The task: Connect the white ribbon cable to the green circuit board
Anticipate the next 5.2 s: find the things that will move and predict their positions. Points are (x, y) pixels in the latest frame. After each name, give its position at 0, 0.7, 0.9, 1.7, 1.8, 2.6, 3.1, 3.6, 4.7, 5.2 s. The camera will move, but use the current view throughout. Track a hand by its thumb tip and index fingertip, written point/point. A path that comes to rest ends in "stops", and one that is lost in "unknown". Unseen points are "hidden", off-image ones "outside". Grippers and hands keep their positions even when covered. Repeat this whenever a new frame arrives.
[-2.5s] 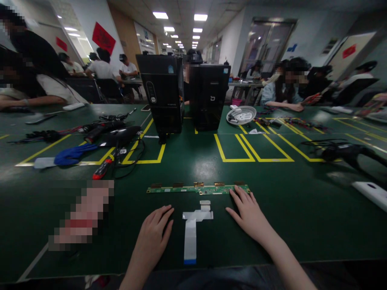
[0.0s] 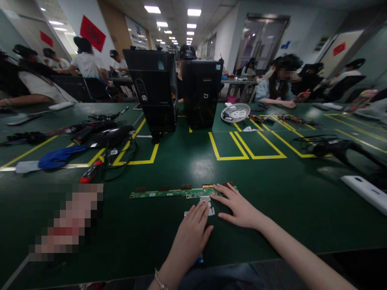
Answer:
long green circuit board: (184, 193) (184, 192) (184, 192) (184, 192) (183, 192) (184, 193) (184, 193) (198, 186) (309, 176) (310, 175)
white ribbon cable with blue tip: (195, 225) (195, 225) (194, 224) (194, 225) (194, 225) (193, 225) (194, 225) (200, 217) (293, 179) (296, 177)
left hand: (209, 225)/(212, 208) (208, 223)/(210, 206) (207, 223)/(210, 206) (210, 223)/(211, 206) (210, 223)/(211, 206) (173, 220)/(176, 206) (163, 217)/(164, 204) stops

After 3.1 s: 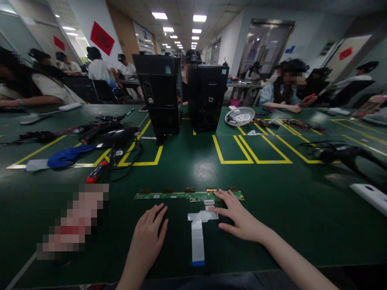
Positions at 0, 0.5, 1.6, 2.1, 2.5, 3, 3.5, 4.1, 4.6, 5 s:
long green circuit board: (189, 196) (203, 190) (316, 183) (318, 182) (319, 183) (319, 183) (319, 183) (319, 183) (319, 183) (311, 180)
white ribbon cable with blue tip: (197, 230) (203, 221) (299, 185) (302, 183) (303, 185) (302, 189) (240, 217) (190, 231) stops
right hand: (220, 226)/(209, 208) (227, 224)/(219, 203) (317, 202)/(321, 195) (321, 199)/(324, 194) (322, 199)/(323, 200) (312, 201)/(317, 195) (247, 220)/(242, 205) (206, 240)/(198, 215) (302, 188)/(317, 185) (309, 193)/(324, 191)

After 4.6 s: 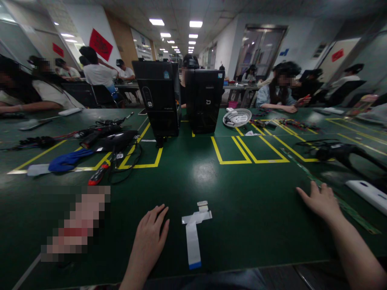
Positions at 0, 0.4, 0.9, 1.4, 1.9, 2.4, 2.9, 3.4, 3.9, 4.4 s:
long green circuit board: (316, 180) (308, 178) (297, 189) (234, 182) (194, 192) (194, 193) (192, 193) (185, 197) (184, 197) hidden
left hand: (166, 220)/(168, 207) (167, 220)/(168, 208) (167, 220)/(168, 207) (167, 220)/(168, 207) (167, 220)/(168, 207) (167, 220)/(168, 207) (179, 223)/(183, 211) (207, 233)/(210, 214) (212, 238)/(213, 213) (213, 235)/(212, 210)
right hand: (299, 186)/(313, 182) (306, 190)/(321, 189) (316, 205)/(312, 197) (249, 195)/(245, 185) (213, 209)/(208, 194) (221, 209)/(214, 197) (228, 211)/(220, 196) (222, 217)/(214, 199) (220, 219)/(212, 201) unknown

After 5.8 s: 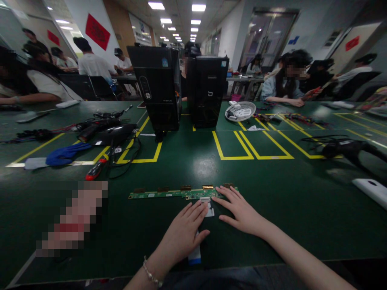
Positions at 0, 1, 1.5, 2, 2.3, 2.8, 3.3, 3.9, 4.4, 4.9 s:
long green circuit board: hidden (184, 195) (183, 193) (182, 193) (184, 192) (233, 184) (280, 174) (312, 174) stops
white ribbon cable with blue tip: (194, 226) (193, 225) (193, 225) (193, 226) (192, 226) (227, 208) (272, 184) (299, 178) (302, 184) (299, 185)
left hand: (210, 232)/(211, 208) (198, 217)/(202, 201) (163, 221)/(165, 209) (165, 219)/(167, 206) stops

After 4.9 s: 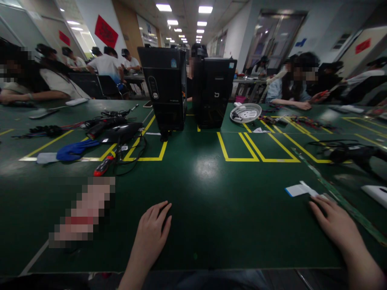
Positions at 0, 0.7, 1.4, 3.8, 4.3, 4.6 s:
long green circuit board: (321, 179) (321, 179) (321, 179) (270, 189) (201, 191) (193, 190)
white ribbon cable with blue tip: (306, 189) (188, 227) stops
right hand: (312, 204)/(311, 198) (205, 244)/(195, 227) (216, 233)/(205, 222) (309, 207)/(306, 195) (235, 208)/(235, 190) (226, 210)/(227, 193)

